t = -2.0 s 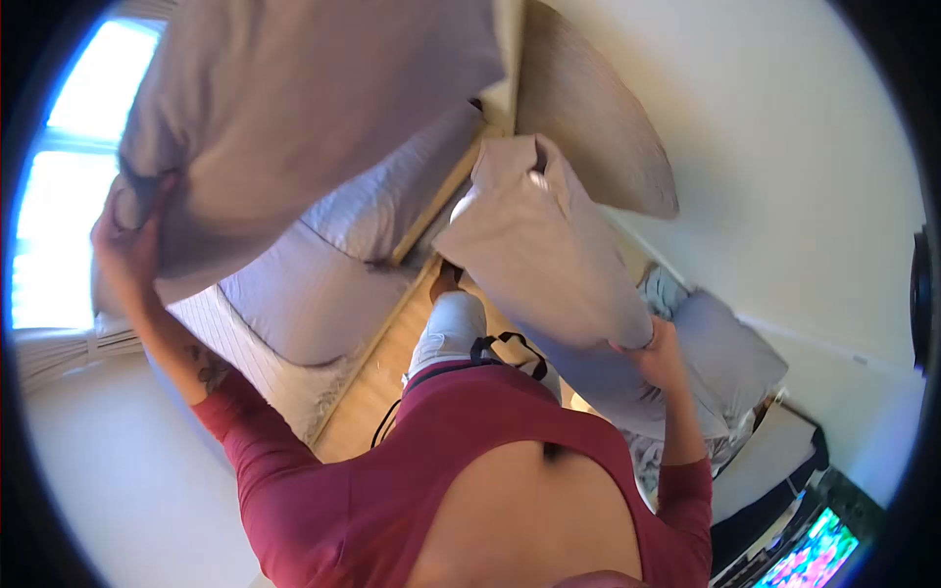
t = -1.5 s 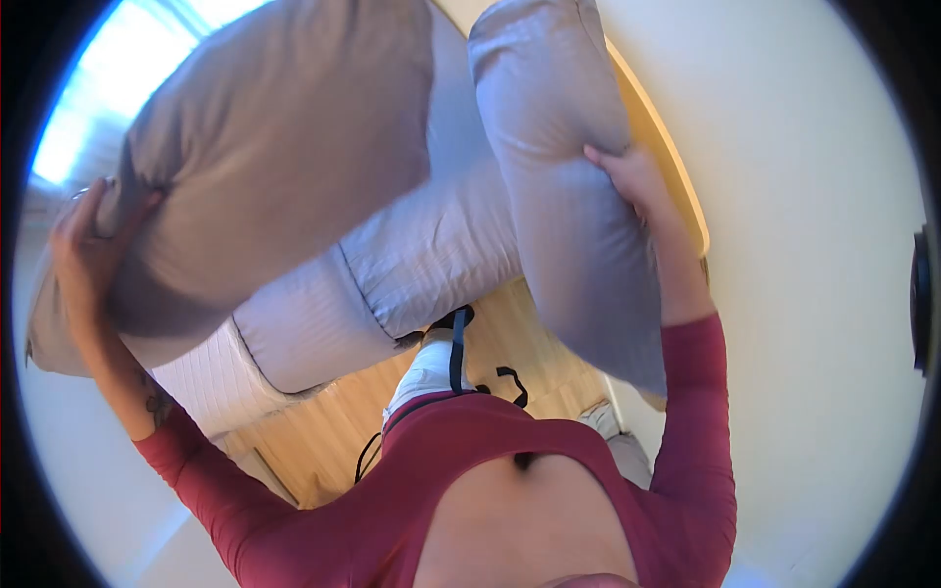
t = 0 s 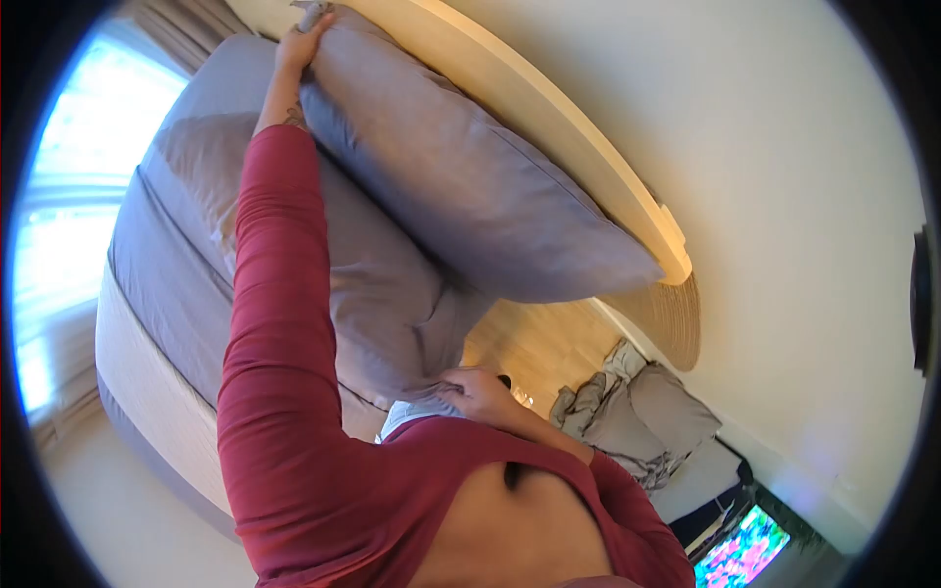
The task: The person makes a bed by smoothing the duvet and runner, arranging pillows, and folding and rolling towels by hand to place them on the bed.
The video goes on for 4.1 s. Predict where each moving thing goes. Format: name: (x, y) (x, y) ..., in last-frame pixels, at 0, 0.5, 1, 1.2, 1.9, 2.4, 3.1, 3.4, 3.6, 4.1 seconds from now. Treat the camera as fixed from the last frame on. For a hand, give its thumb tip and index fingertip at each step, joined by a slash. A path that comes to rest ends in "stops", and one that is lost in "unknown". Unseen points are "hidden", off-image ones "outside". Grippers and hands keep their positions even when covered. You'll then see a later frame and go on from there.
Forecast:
grey pillow: (368, 279) (365, 293) (362, 312) (335, 330) (336, 303) (337, 272) (362, 226) (365, 239) (391, 269) (391, 269)
grey pillow: (456, 176) (499, 215) (499, 215) (499, 215) (499, 215) (499, 215) (499, 215) (499, 215) (499, 215) (484, 185)

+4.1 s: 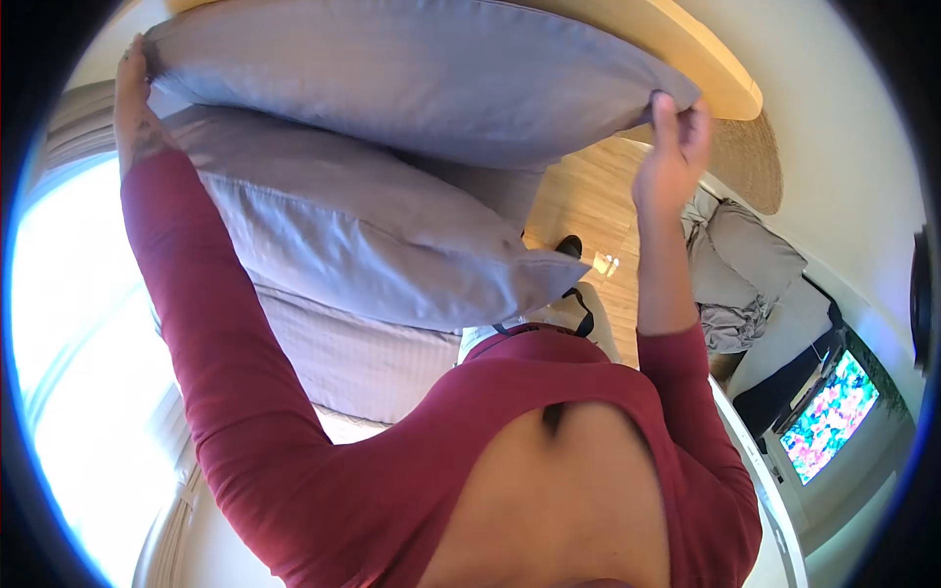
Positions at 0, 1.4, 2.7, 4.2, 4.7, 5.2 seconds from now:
grey pillow: (757, 250) (757, 250) (800, 367) outside outside (420, 565)
grey pillow: (716, 276) (716, 276) (728, 456) outside (400, 561) (381, 541)
left hand: (136, 38)/(130, 61) (738, 288)/(737, 278) (811, 365)/(819, 359) outside outside (421, 580)/(428, 582)
right hand: (663, 107)/(674, 89) (674, 369)/(671, 368) (719, 471)/(714, 475) outside outside (346, 574)/(332, 578)

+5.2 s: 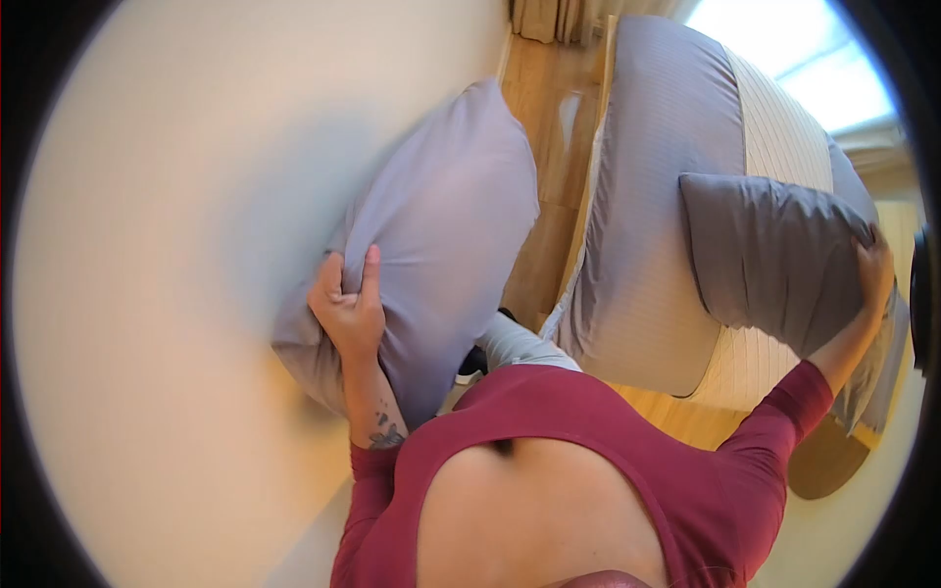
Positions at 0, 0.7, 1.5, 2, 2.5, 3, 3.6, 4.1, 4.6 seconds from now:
grey pillow: (426, 250) (555, 364) outside hidden hidden outside (642, 498) (768, 479) (827, 426)
grey pillow: (772, 262) (772, 488) outside hidden hidden outside outside stops
left hand: (369, 246)/(349, 277) outside unknown

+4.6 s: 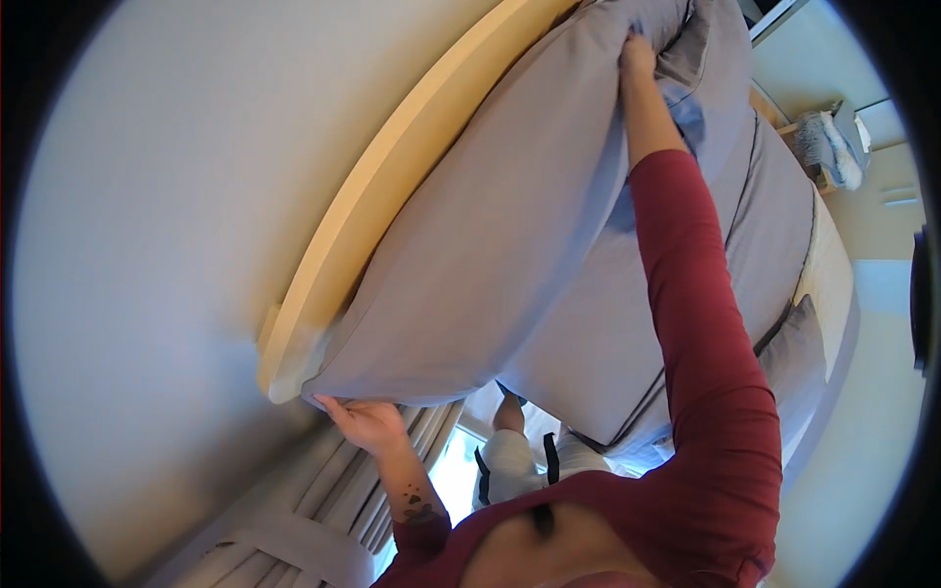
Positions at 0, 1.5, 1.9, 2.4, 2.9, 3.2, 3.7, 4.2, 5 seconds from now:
grey pillow: (485, 228) (672, 123) stops
grey pillow: (787, 375) (771, 436) (729, 422) (689, 407) (716, 439) (664, 389) (643, 298) (627, 268) (727, 311)
left hand: (317, 392)/(323, 361) (758, 396)/(728, 389) (695, 384)/(693, 353) (557, 395)/(543, 382) (509, 460)/(492, 440) (427, 512)/(404, 492) (485, 445)/(468, 429) (478, 457)/(448, 433) (742, 115)/(698, 87)
right hand: (614, 30)/(614, 31) (762, 454)/(752, 442) (686, 480)/(677, 475) (779, 347)/(768, 340) (822, 306)/(813, 292) (720, 166)/(699, 163) (703, 86)/(690, 80) (753, 142)/(763, 139) (615, 417)/(609, 405)

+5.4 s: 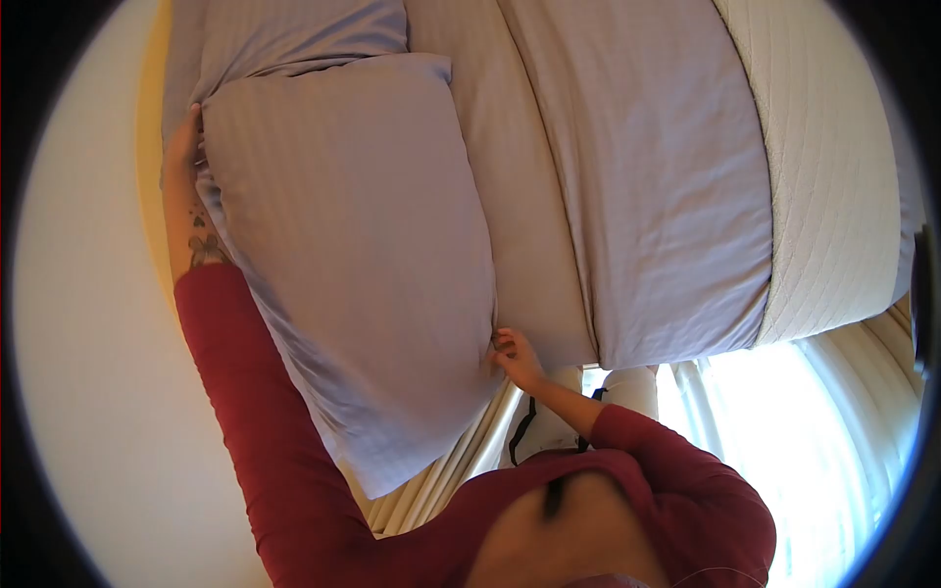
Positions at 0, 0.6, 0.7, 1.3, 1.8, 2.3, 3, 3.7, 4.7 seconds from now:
grey pillow: (353, 250) (352, 313) stops
left hand: (202, 100)/(203, 117) (497, 165)/(467, 133) (553, 231)/(525, 208) (581, 363)/(574, 359) (567, 364)/(565, 361) (569, 372)/(565, 368) (665, 307)/(656, 291) (868, 356)/(867, 343) unknown
right hand: (489, 358)/(493, 330) (544, 404)/(544, 402) (575, 388)/(570, 389) (637, 298)/(608, 275) (625, 425)/(616, 417) (611, 419)/(605, 409) (727, 437)/(728, 432) (895, 391)/(892, 385) unknown

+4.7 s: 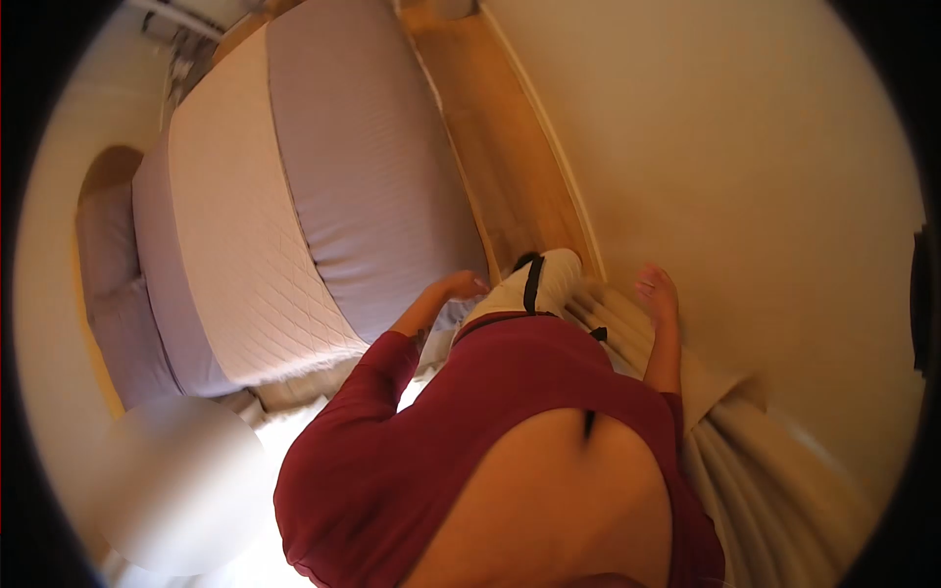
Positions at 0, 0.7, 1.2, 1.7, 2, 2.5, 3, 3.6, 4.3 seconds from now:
grey pillow: (115, 235) (115, 235) (115, 235) (115, 235) (115, 235) (115, 235) (115, 235) (106, 250) (92, 254)
right hand: (648, 268)/(645, 261) outside outside outside outside outside (95, 139)/(95, 144) (87, 213)/(89, 215) (87, 204)/(90, 207)

